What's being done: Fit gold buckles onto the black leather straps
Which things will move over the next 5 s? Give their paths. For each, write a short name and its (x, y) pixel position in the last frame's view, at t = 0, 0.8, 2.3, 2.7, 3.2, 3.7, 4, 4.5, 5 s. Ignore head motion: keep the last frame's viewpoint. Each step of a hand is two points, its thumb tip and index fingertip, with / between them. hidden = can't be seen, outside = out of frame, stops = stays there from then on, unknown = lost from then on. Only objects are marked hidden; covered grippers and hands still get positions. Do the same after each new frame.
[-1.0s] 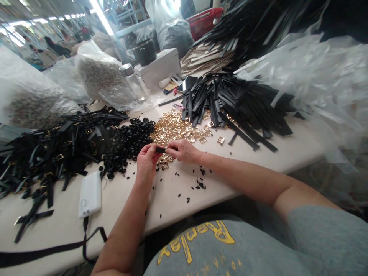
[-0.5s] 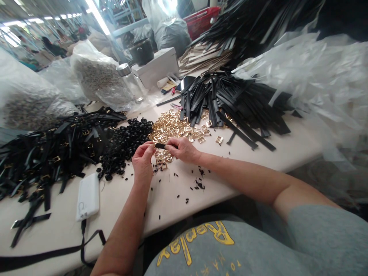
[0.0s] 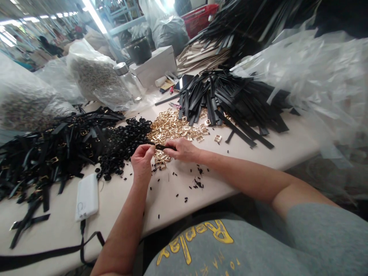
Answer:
black leather strap: (159, 146) (154, 146) (164, 158) (162, 137) (155, 130) (152, 123) (152, 127) (152, 129) (152, 134)
gold buckle: (155, 146) (157, 147) hidden (161, 148) (163, 144) (165, 144) (165, 143) hidden hidden
right hand: (165, 151)/(167, 153) (165, 151)/(167, 155) (165, 148)/(172, 148) (163, 148)/(167, 147) (164, 144)/(159, 147) (163, 143)/(162, 145) (163, 144)/(165, 145) (163, 144)/(167, 146) (162, 145)/(164, 149)

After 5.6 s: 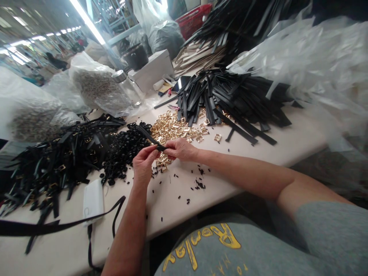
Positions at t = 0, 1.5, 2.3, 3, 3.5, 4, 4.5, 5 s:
black leather strap: (151, 139) (161, 152) (159, 149) (157, 142) (152, 140) (153, 141) (155, 144) (157, 145)
small black keeper loop: (159, 148) (163, 154) (164, 152) (164, 149) (163, 149) (164, 149) (167, 151) (163, 148)
left hand: (157, 150)/(155, 146) (162, 154)/(160, 154) (163, 152)/(162, 151) (162, 151)/(160, 149) (162, 151)/(160, 149) (163, 153)/(161, 150) (167, 154)/(166, 152) (159, 151)/(158, 151)
right hand: (163, 152)/(165, 156) (168, 156)/(174, 160) (168, 153)/(173, 157) (166, 153)/(167, 157) (166, 152)/(167, 155) (167, 152)/(168, 156) (172, 153)/(170, 156) (168, 151)/(169, 154)

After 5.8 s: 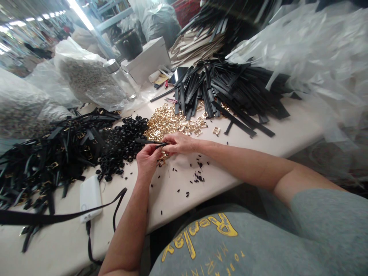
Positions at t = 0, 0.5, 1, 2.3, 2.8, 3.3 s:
black leather strap: (152, 143) (145, 140) (143, 145) hidden hidden hidden
left hand: (163, 147)/(161, 146) (151, 142)/(155, 148) (157, 143)/(153, 144) (37, 173)/(46, 170) (76, 155)/(78, 152) (152, 146)/(153, 144)
right hand: (164, 149)/(163, 149) (162, 143)/(164, 144) (163, 144)/(164, 145) (169, 137)/(171, 137) (169, 137)/(171, 138) (174, 130)/(176, 132)

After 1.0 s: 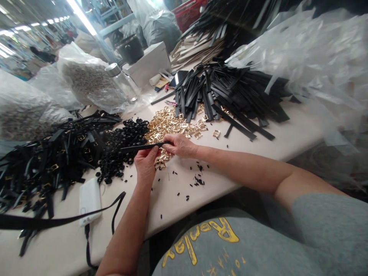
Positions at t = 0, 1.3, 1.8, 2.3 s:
left hand: (157, 146)/(154, 147) (38, 175)/(46, 173) (77, 158)/(79, 155) (152, 149)/(153, 147)
right hand: (163, 146)/(165, 148) (170, 139)/(171, 139) (170, 139)/(171, 141) (174, 133)/(177, 134)

